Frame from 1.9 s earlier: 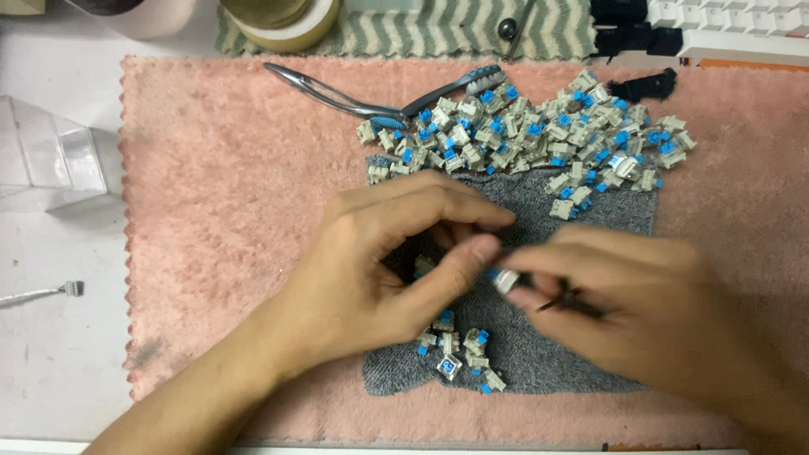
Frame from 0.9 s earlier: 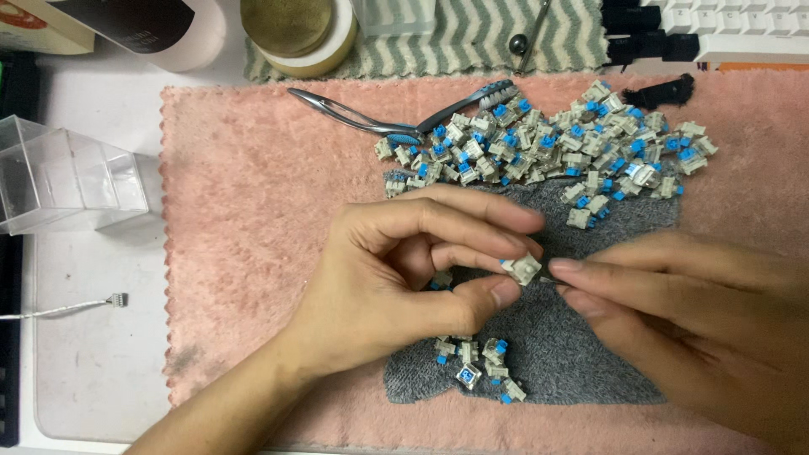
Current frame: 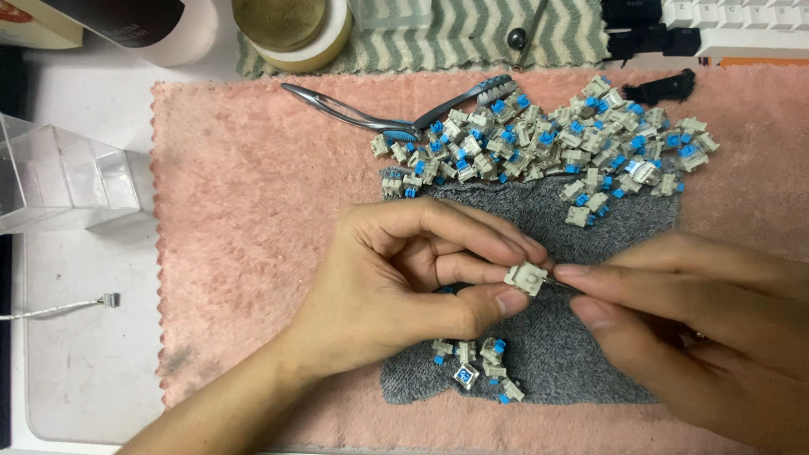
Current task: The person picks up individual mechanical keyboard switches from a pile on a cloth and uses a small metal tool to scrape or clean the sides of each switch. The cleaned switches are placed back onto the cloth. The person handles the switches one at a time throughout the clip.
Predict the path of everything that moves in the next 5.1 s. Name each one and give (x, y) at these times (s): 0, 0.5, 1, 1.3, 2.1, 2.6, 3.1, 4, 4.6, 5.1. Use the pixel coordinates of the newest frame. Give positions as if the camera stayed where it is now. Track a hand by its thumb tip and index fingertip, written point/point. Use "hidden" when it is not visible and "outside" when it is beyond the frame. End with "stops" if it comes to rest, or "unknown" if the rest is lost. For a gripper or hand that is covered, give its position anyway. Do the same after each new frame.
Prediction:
small metal tool: (561, 286) (564, 288) (559, 284) (559, 283) (562, 271) (553, 275) (536, 268) (562, 267) (546, 284) (567, 261)
white and blue keyboard switch: (527, 278) (530, 280) (526, 273) (526, 273) (526, 265) (508, 263) (496, 258) (529, 265) (529, 286) (519, 255)
left hand: (515, 309)/(513, 266) (519, 318)/(505, 285) (522, 307)/(513, 286) (521, 309)/(514, 284) (519, 296)/(518, 269) (509, 303)/(521, 282) (501, 289)/(509, 282) (520, 303)/(524, 250) (525, 311)/(537, 280) (519, 288)/(524, 236)
right hand: (588, 313)/(552, 270) (589, 308)/(560, 274) (578, 303)/(559, 270) (577, 300)/(553, 271) (582, 298)/(567, 256) (574, 301)/(546, 260) (564, 288)/(535, 258) (580, 281)/(553, 256) (565, 298)/(543, 283) (580, 281)/(562, 250)

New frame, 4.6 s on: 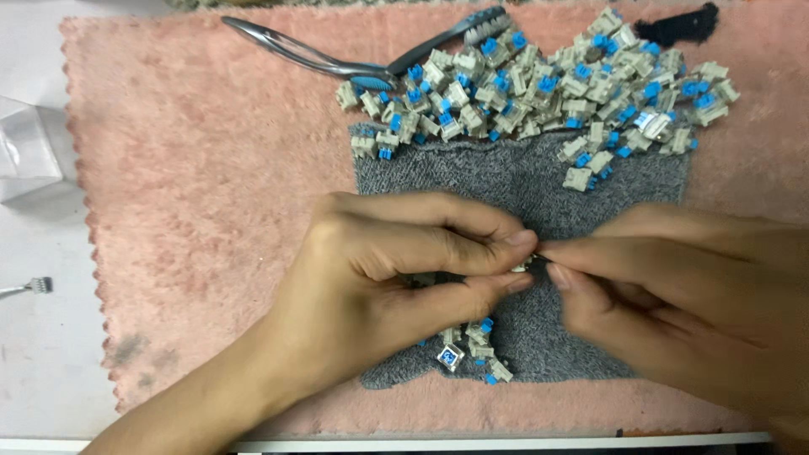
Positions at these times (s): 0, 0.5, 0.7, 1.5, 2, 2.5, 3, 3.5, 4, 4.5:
small metal tool: (541, 258) (565, 230) (572, 230) (560, 248) hidden hidden hidden hidden hidden (582, 252)
white and blue keyboard switch: (523, 263) (511, 226) (510, 224) (528, 252) (531, 262) (527, 262) (529, 260) (526, 258) (526, 262) (522, 250)
left hand: (518, 292)/(533, 256) (512, 265)/(518, 203) (516, 276)/(500, 217) (520, 296)/(545, 229) (514, 298)/(544, 233) (515, 298)/(537, 238) (515, 298)/(531, 232) (515, 299)/(524, 240) (517, 302)/(521, 242) (516, 280)/(507, 144)
right hand: (561, 273)/(537, 257) (578, 254)/(560, 218) (596, 250)/(558, 220) (571, 254)/(541, 245) (569, 272)/(544, 252) (561, 259)/(532, 257) (560, 257)/(541, 247) (554, 251)/(533, 240) (553, 259)/(533, 242) (543, 255)/(512, 226)

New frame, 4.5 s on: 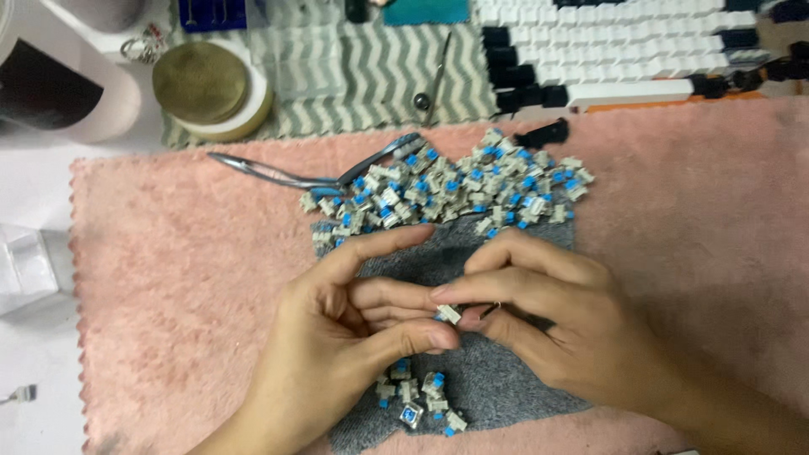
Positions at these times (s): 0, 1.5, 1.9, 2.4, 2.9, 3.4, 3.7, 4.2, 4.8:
small metal tool: (489, 310) (518, 278) (506, 293) (498, 253) (463, 310) (464, 321) (462, 322) (464, 320) hidden
white and blue keyboard switch: (447, 313) (464, 335) (461, 329) (430, 303) (418, 300) (418, 307) (419, 309) (418, 312) (425, 306)
left hand: (444, 338)/(428, 234) (426, 372)/(434, 323) (437, 368)/(436, 326) (428, 339)/(428, 298) (429, 336)/(401, 317) (427, 339)/(404, 330) (427, 340)/(408, 329) (427, 344)/(407, 336) (425, 342)/(417, 318)
right hand: (463, 315)/(437, 296) (494, 324)/(486, 312) (475, 333)/(452, 333) (507, 276)/(465, 223) (485, 327)/(451, 299) (491, 347)/(458, 308) (492, 355)/(463, 325) (497, 370)/(477, 341) (498, 322)/(476, 287)

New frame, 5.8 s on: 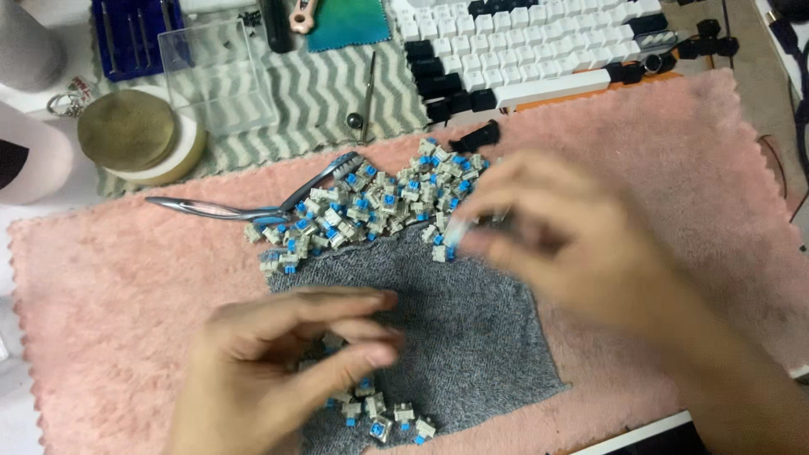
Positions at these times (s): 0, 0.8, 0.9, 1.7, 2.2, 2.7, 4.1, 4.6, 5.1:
small metal tool: hidden hidden hidden (484, 348) (472, 343) hidden (505, 294) (494, 296) (409, 319)
white and blue keyboard switch: (403, 415) (403, 415) (412, 421) (415, 347) (414, 344) (387, 325) (387, 313) (375, 303) (349, 314)
white and blue keyboard switch: (425, 431) (425, 431) (425, 431) (425, 431) (425, 431) (425, 431) (436, 304) (418, 305) hidden
left hand: (386, 361)/(387, 308) (328, 365)/(330, 359) (340, 379)/(342, 372) (391, 401)/(402, 296) (379, 392)/(400, 330) (365, 356)/(383, 305) (394, 357)/(392, 292) (385, 344)/(372, 282) (354, 330)/(335, 300)
right hand: (466, 245)/(458, 227) outside/(396, 414) (416, 452)/(403, 424) (425, 361)/(416, 322) (427, 348)/(424, 325) outside/(395, 409) (454, 288)/(466, 316) (439, 297)/(445, 325) (435, 339)/(403, 307)

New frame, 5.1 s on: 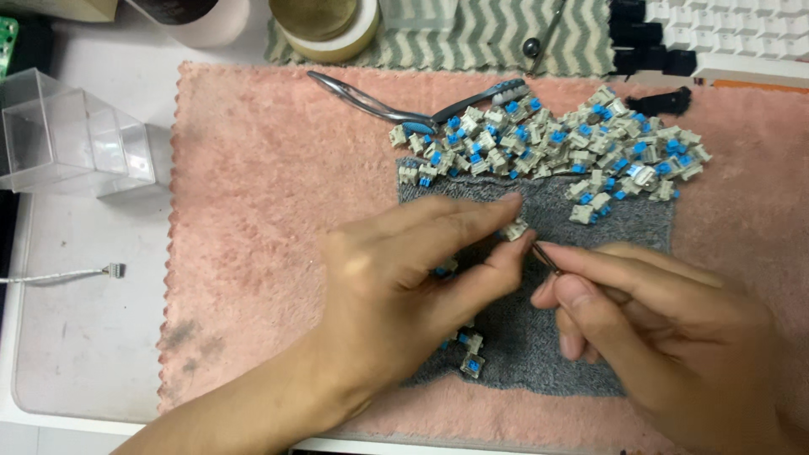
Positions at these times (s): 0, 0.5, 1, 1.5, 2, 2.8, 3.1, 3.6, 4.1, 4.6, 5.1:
white and blue keyboard switch: (513, 229) (514, 238) (513, 243) (512, 247) (512, 252) (523, 247) (523, 249) (525, 252) (526, 253) (527, 258) (526, 264)
left hand: (524, 243)/(517, 205) (515, 249)/(509, 229) (513, 253)/(506, 237) (509, 255)/(504, 244) (511, 262)/(512, 242) (530, 258)/(527, 231) (528, 256)/(522, 236) (525, 257)/(525, 243) (528, 264)/(527, 242) (529, 269)/(523, 253) (526, 278)/(520, 269)
right hand: (574, 290)/(544, 248) (569, 280)/(548, 237) (563, 279)/(544, 240) (557, 282)/(537, 246) (560, 284)/(538, 250) (576, 284)/(551, 247) (576, 287)/(549, 243) (577, 288)/(545, 242) (577, 292)/(546, 250) (582, 296)/(548, 252) (571, 295)/(538, 256)

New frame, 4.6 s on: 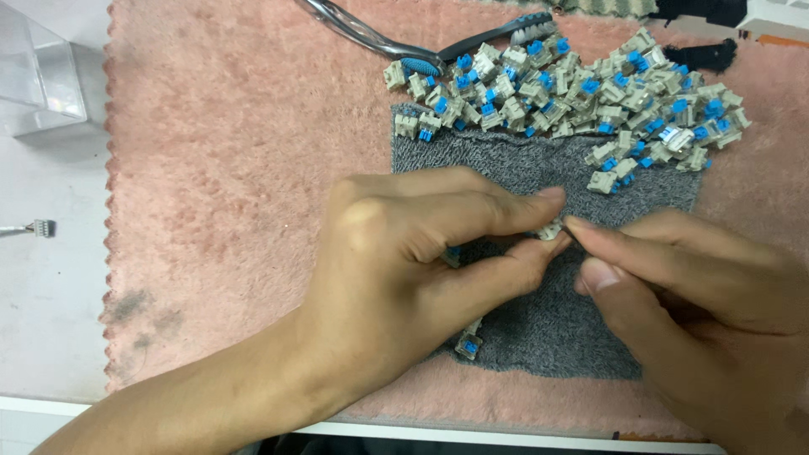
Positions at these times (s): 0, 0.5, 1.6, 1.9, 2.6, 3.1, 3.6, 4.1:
small metal tool: (575, 240) (569, 247) (642, 164) (629, 167) (622, 277) (614, 299) (615, 304) (775, 128)
white and blue keyboard switch: (549, 230) (547, 237) (463, 61) (470, 7) stops
white and blue keyboard switch: hidden hidden (449, 238) (449, 238) (540, 251) (570, 281) (566, 282) (698, 100)
left hand: (563, 245)/(555, 225) (558, 255)/(549, 244) (448, 84)/(484, 16) (421, 207)/(459, 194) (511, 275)/(560, 218) (548, 301)/(604, 206) (559, 323)/(597, 217) (471, 297)/(486, 231)
right hand: (601, 275)/(566, 224) (590, 274)/(555, 228) (652, 177)/(637, 143) (632, 188)/(621, 149) (548, 290)/(584, 234) (555, 303)/(579, 258) (564, 296)/(577, 252) (698, 116)/(732, 70)

